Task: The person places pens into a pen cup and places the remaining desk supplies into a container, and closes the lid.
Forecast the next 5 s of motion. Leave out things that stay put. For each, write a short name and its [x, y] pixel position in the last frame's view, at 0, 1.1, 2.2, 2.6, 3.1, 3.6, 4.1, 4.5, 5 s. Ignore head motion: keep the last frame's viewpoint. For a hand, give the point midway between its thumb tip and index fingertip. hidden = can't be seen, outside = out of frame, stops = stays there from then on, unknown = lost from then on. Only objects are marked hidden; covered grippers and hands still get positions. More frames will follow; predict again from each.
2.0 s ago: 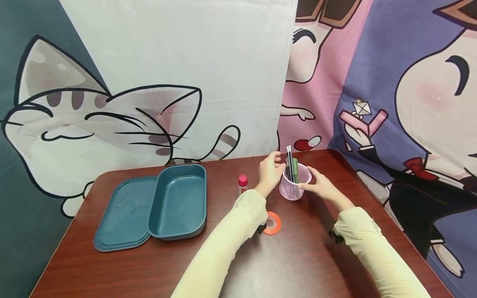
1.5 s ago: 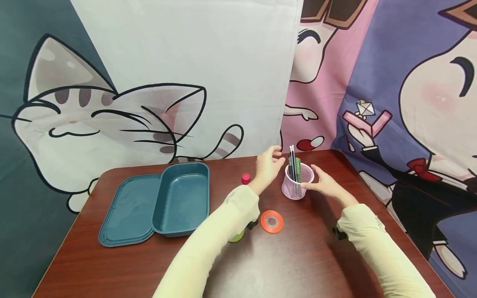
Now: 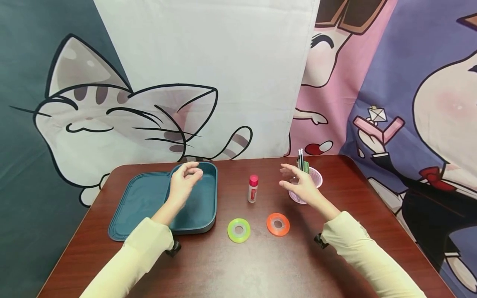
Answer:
glue stick with red cap: [253, 189] [253, 189] [250, 186] [246, 174] [225, 171] [205, 187] [200, 198] [197, 205] [191, 207]
left hand: [199, 168] [164, 183] [164, 187] stops
right hand: [281, 175] [256, 182] [251, 181] [248, 168] [227, 164] [205, 177] [199, 185] [195, 191] [187, 195]

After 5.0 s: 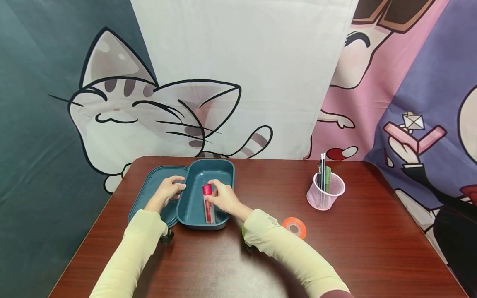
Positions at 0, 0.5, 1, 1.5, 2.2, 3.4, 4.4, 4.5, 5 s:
green tape roll: [244, 233] [244, 233] [244, 233] [244, 233] [244, 233] [244, 233] [254, 232] [253, 231] [252, 218]
right hand: [205, 191] [202, 191] [202, 192] [204, 196] [225, 189] [249, 231] [252, 232] [251, 231] [252, 218]

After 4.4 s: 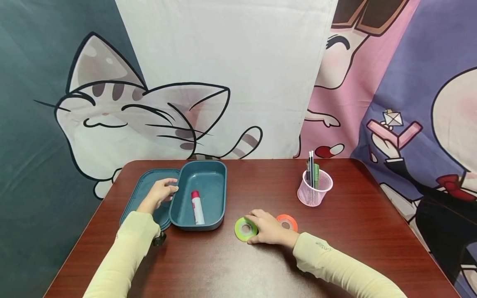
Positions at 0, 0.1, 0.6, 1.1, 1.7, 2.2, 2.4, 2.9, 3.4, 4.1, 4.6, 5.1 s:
green tape roll: [246, 228] [245, 228] [243, 215] [233, 200] [218, 190] [211, 193] [209, 196] [209, 202] stops
right hand: [245, 231] [244, 229] [244, 216] [233, 202] [218, 190] [209, 192] [207, 195] [207, 200] [207, 199] [240, 196] [262, 203] [277, 215]

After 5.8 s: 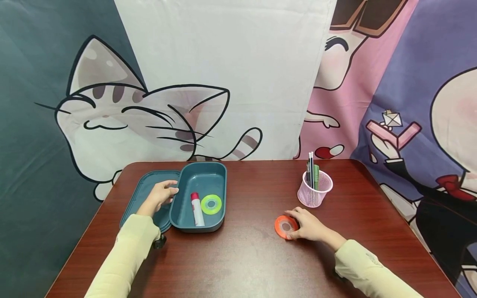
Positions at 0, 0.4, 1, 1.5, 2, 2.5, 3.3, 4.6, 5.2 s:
orange tape roll: [286, 227] [286, 226] [286, 227] [283, 224] [274, 209] [256, 195] [230, 186] [215, 181] [215, 183]
right hand: [286, 227] [287, 229] [288, 230] [285, 226] [275, 211] [258, 197] [231, 189] [213, 185] [214, 184]

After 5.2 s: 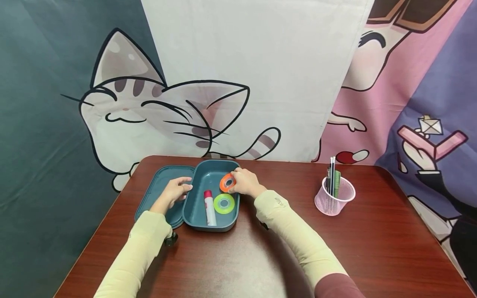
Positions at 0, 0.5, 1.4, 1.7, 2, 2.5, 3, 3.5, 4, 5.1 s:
left hand: [189, 182] [190, 182] [189, 182] [189, 182] [189, 182] [186, 182] [162, 186] [144, 194] [142, 198] [141, 198]
right hand: [229, 184] [227, 179] [243, 183] [240, 189] stops

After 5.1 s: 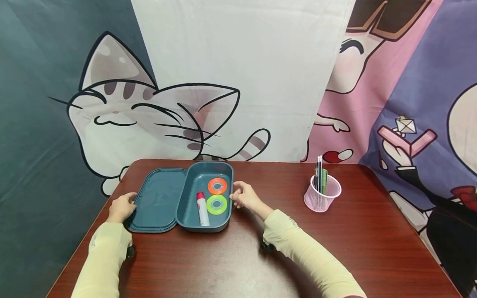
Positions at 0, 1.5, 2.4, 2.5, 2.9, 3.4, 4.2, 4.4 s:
teal container's hinged lid: [157, 199] [157, 193] [160, 179] [160, 178] [166, 177] [173, 179] [183, 180] [187, 181]
left hand: [132, 201] [132, 188] [139, 163] [140, 162] [151, 160] [164, 163] [183, 164] [189, 165]

